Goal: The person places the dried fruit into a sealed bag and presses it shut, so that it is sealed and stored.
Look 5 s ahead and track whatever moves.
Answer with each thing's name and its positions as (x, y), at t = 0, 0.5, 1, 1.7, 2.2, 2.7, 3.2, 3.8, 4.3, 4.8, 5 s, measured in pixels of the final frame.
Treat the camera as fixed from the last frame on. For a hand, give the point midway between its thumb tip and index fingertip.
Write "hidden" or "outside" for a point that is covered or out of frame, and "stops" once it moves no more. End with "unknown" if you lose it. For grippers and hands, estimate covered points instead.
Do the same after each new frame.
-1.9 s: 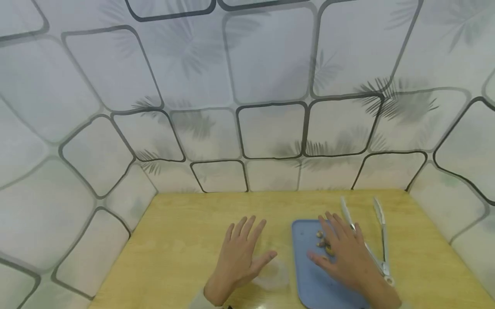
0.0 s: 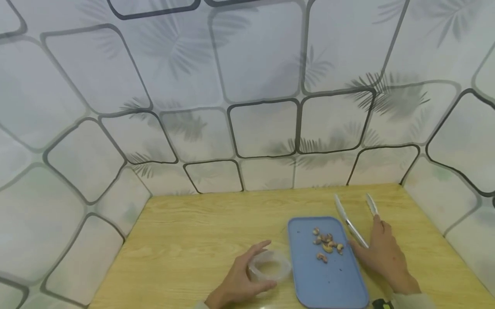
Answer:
white-tipped metal tongs: (364, 225) (364, 226) (364, 222) (352, 237) (351, 260) (354, 269) (353, 270) (342, 265) (316, 268) (306, 271) (306, 269)
small clump of dried fruit: (322, 257) (322, 257) (322, 257) (322, 257) (322, 257) (322, 257) (323, 257) (309, 251) (283, 261) (269, 270) (268, 274)
left hand: (273, 263) (279, 269) stops
right hand: (364, 226) (366, 231) (368, 222) (358, 242) (355, 263) (359, 273) (357, 275) (345, 271) (323, 274) (311, 276) (312, 275)

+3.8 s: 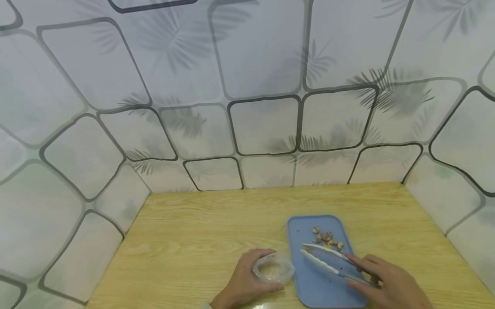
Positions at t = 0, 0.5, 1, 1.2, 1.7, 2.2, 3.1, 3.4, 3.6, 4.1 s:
white-tipped metal tongs: (342, 265) (317, 271) (306, 273) (307, 271) (323, 257) (340, 255) (360, 259) stops
small clump of dried fruit: (309, 250) (283, 259) (268, 269) stops
right hand: (345, 270) (322, 273) (311, 275) (312, 274) (326, 261) (342, 259) (363, 262) stops

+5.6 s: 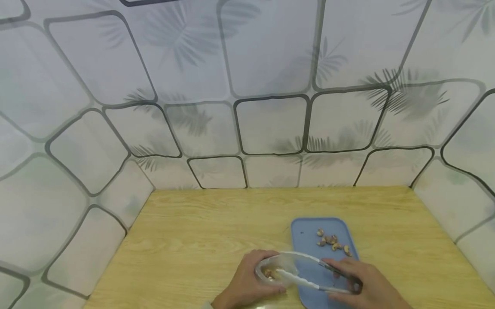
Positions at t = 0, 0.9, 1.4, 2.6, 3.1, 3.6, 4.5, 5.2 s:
white-tipped metal tongs: (319, 274) (334, 256) (347, 252) (360, 255) (357, 253) (333, 257) (310, 268) (333, 248)
brown dried fruit piece: (329, 239) hidden hidden (332, 240) (325, 237) (301, 245) (271, 272) hidden
right hand: (325, 277) (339, 263) (349, 258) (364, 259) (359, 257) (338, 263) (316, 271) (338, 253)

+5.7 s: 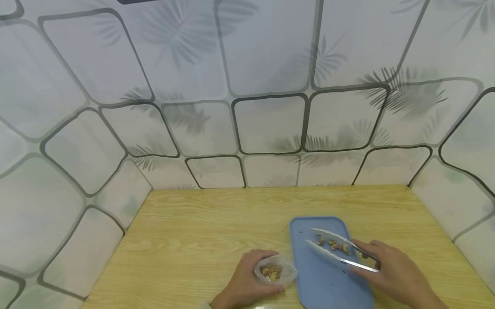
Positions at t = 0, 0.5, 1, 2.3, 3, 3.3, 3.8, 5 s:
white-tipped metal tongs: (345, 251) (349, 253) (349, 254) (331, 261) (319, 275) (326, 263) (339, 246) (347, 246)
brown dried fruit piece: (321, 242) (321, 242) (322, 242) (293, 249) (276, 272) hidden hidden hidden
right hand: (348, 256) (354, 258) (356, 260) (334, 263) (325, 277) (331, 266) (344, 251) (351, 250)

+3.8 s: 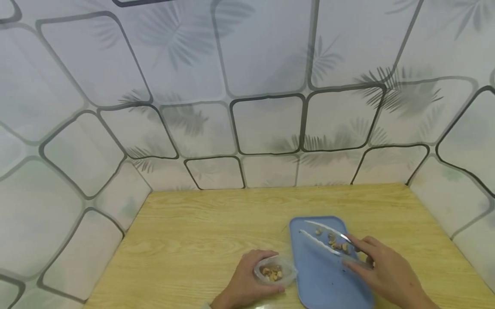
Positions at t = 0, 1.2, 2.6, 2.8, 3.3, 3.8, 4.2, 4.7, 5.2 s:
white-tipped metal tongs: (338, 245) (346, 245) (334, 244) (328, 252) (314, 268) (308, 276) (321, 256) (345, 247) (354, 249)
tan dried fruit piece: (318, 231) (318, 229) (302, 228) (292, 234) (276, 256) (269, 268) hidden hidden hidden
right hand: (343, 250) (350, 249) (342, 253) (335, 259) (319, 271) (312, 277) (327, 262) (349, 251) (360, 254)

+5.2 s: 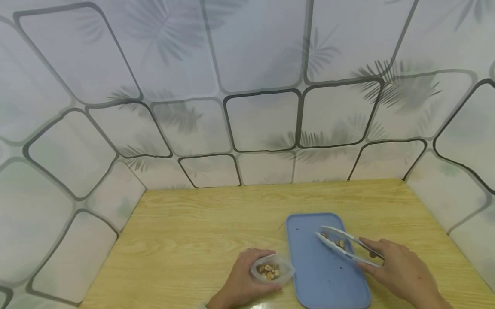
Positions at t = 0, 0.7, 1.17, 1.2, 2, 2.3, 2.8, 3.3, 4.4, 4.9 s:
white-tipped metal tongs: (351, 246) (349, 245) (340, 244) (340, 244) (307, 264) (299, 271) (300, 269) (324, 251) (362, 258) (364, 258)
reddish-brown dried fruit piece: (325, 234) (320, 231) (306, 228) (306, 228) (272, 251) (264, 261) hidden hidden hidden hidden
right hand: (357, 251) (353, 250) (343, 251) (342, 252) (313, 268) (305, 275) (306, 274) (328, 257) (364, 261) (371, 264)

